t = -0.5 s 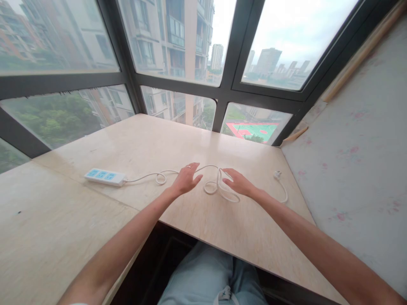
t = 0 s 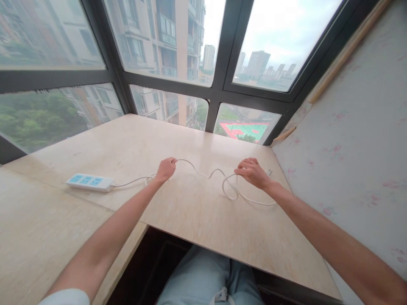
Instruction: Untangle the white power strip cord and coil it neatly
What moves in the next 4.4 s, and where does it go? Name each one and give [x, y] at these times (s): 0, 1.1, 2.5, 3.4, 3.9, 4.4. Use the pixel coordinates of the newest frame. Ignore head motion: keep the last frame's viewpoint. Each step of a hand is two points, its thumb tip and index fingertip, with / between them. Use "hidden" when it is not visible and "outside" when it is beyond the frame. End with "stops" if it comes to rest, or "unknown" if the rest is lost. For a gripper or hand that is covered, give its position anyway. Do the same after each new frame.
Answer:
white power strip with cord: [90, 182] [93, 184] [83, 188] [88, 191] [112, 184] [163, 178]
left hand: [176, 161]/[178, 165] [148, 196]/[149, 184] [87, 198]/[83, 214] [93, 210]/[75, 210] [105, 195]/[98, 191] [149, 188]/[152, 175]
right hand: [238, 172]/[235, 176] [235, 186]/[225, 180] unknown

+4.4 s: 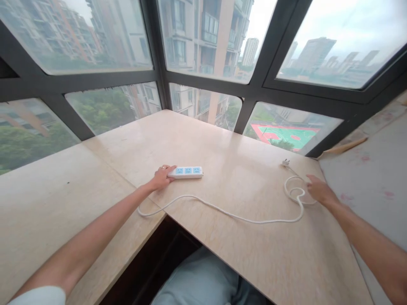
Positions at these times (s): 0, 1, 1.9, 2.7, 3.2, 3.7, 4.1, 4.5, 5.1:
white power strip with cord: [186, 172] [222, 179] [234, 184] [234, 186] [231, 205] [230, 201] [231, 198] [230, 198] [235, 200]
left hand: [172, 178]/[176, 166] [191, 187]/[190, 174] [232, 200]/[218, 175] [221, 195]/[225, 182] [211, 197]/[230, 194] [220, 187]/[233, 182] [234, 198]/[222, 180] [241, 205]/[227, 185] [238, 215]/[239, 193]
right hand: [308, 181]/[303, 177] [219, 180]/[223, 173] [240, 185]/[242, 176] [266, 236]/[259, 234] [282, 232]/[273, 232] [268, 234]/[267, 236] [265, 231]/[262, 234] [258, 235]/[256, 238] [274, 236]/[271, 239]

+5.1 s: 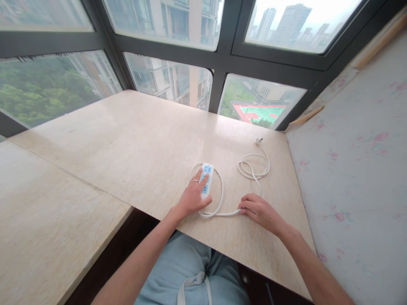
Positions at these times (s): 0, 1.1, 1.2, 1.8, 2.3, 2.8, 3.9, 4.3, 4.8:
white power strip with cord: [205, 181] [209, 180] [210, 181] [207, 185] [204, 183] [202, 181] [205, 179] [197, 174] [196, 175]
left hand: [209, 195]/[209, 174] [206, 197]/[206, 175] [205, 198]/[209, 176] [188, 189]/[209, 181] [209, 189]/[209, 178] [218, 194]/[215, 178] [197, 200]/[200, 207] [177, 188]/[178, 192] [202, 211]/[203, 195]
right hand: [241, 208]/[239, 211] [242, 215]/[239, 216] [243, 213]/[241, 214] [235, 207]/[233, 205] [229, 206]/[227, 191] [227, 204]/[222, 183] [231, 204]/[227, 201] [220, 205]/[215, 205] [207, 207]/[206, 207]

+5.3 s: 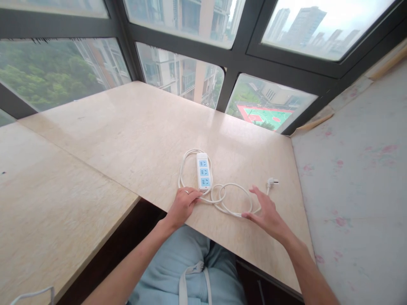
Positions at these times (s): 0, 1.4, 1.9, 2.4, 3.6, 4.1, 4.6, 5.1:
white power strip with cord: [203, 171] [200, 173] [198, 174] [196, 175] [191, 174] stops
left hand: [198, 198]/[203, 196] [182, 193]/[188, 194] [178, 192]/[185, 195] [169, 192]/[175, 195] [179, 204]/[183, 184] [183, 201]/[183, 192] [180, 195]/[181, 195] [180, 196]/[181, 194]
right hand: [242, 211]/[249, 188] [294, 167]/[293, 169] [320, 146]/[319, 149] [275, 163]/[270, 165] [203, 213]/[203, 202] [253, 193]/[256, 199] [257, 167]/[256, 171] [258, 173]/[250, 167]

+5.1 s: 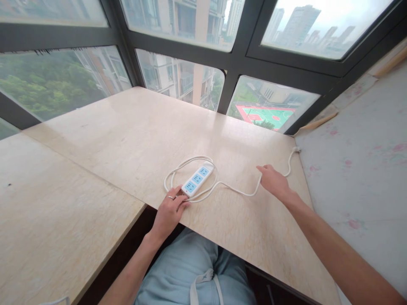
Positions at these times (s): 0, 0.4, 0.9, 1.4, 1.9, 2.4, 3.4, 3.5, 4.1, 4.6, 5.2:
white power strip with cord: [198, 179] [200, 178] [201, 177] [200, 176] [199, 176] [199, 176] [208, 181] [209, 184] [212, 186] [208, 186] [208, 187]
left hand: [187, 201]/[188, 200] [202, 196]/[194, 178] [207, 195]/[199, 178] [204, 194]/[197, 179] [207, 196]/[197, 179] [210, 200]/[197, 179] [208, 207]/[205, 178] [206, 211]/[206, 179] [211, 187]/[204, 184] [232, 184]/[226, 180] [240, 184]/[227, 177]
right hand: [264, 175]/[256, 168] [267, 183]/[264, 166] [260, 209]/[244, 196] [272, 209]/[265, 212] [268, 177]/[266, 181] [259, 164]/[259, 167] [262, 173]/[253, 172] [264, 179]/[253, 173] [268, 212]/[261, 196] [269, 210]/[263, 205] [268, 210]/[259, 204]

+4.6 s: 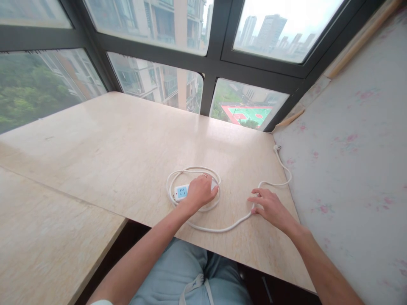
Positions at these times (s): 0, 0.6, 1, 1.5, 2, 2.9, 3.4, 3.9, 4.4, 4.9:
white power strip with cord: [194, 191] [195, 191] [194, 191] [190, 195] [189, 196] [185, 191] [186, 191] [186, 189] [186, 188] [201, 181]
left hand: [216, 186]/[211, 183] [225, 185]/[212, 179] [227, 201]/[215, 194] [214, 218]/[201, 212] [225, 226]/[214, 207] [190, 223]/[187, 227] [200, 205]/[184, 191] [204, 206]/[189, 188] [211, 208]/[189, 186] [212, 215]/[204, 182]
right hand: [254, 207]/[248, 203] [253, 207]/[244, 202] [249, 204]/[248, 207] [244, 198]/[244, 202] [236, 204]/[240, 207] [259, 207]/[253, 210] [249, 197]/[247, 202] [229, 175]/[237, 168] [224, 166]/[234, 167] [220, 165]/[223, 160]

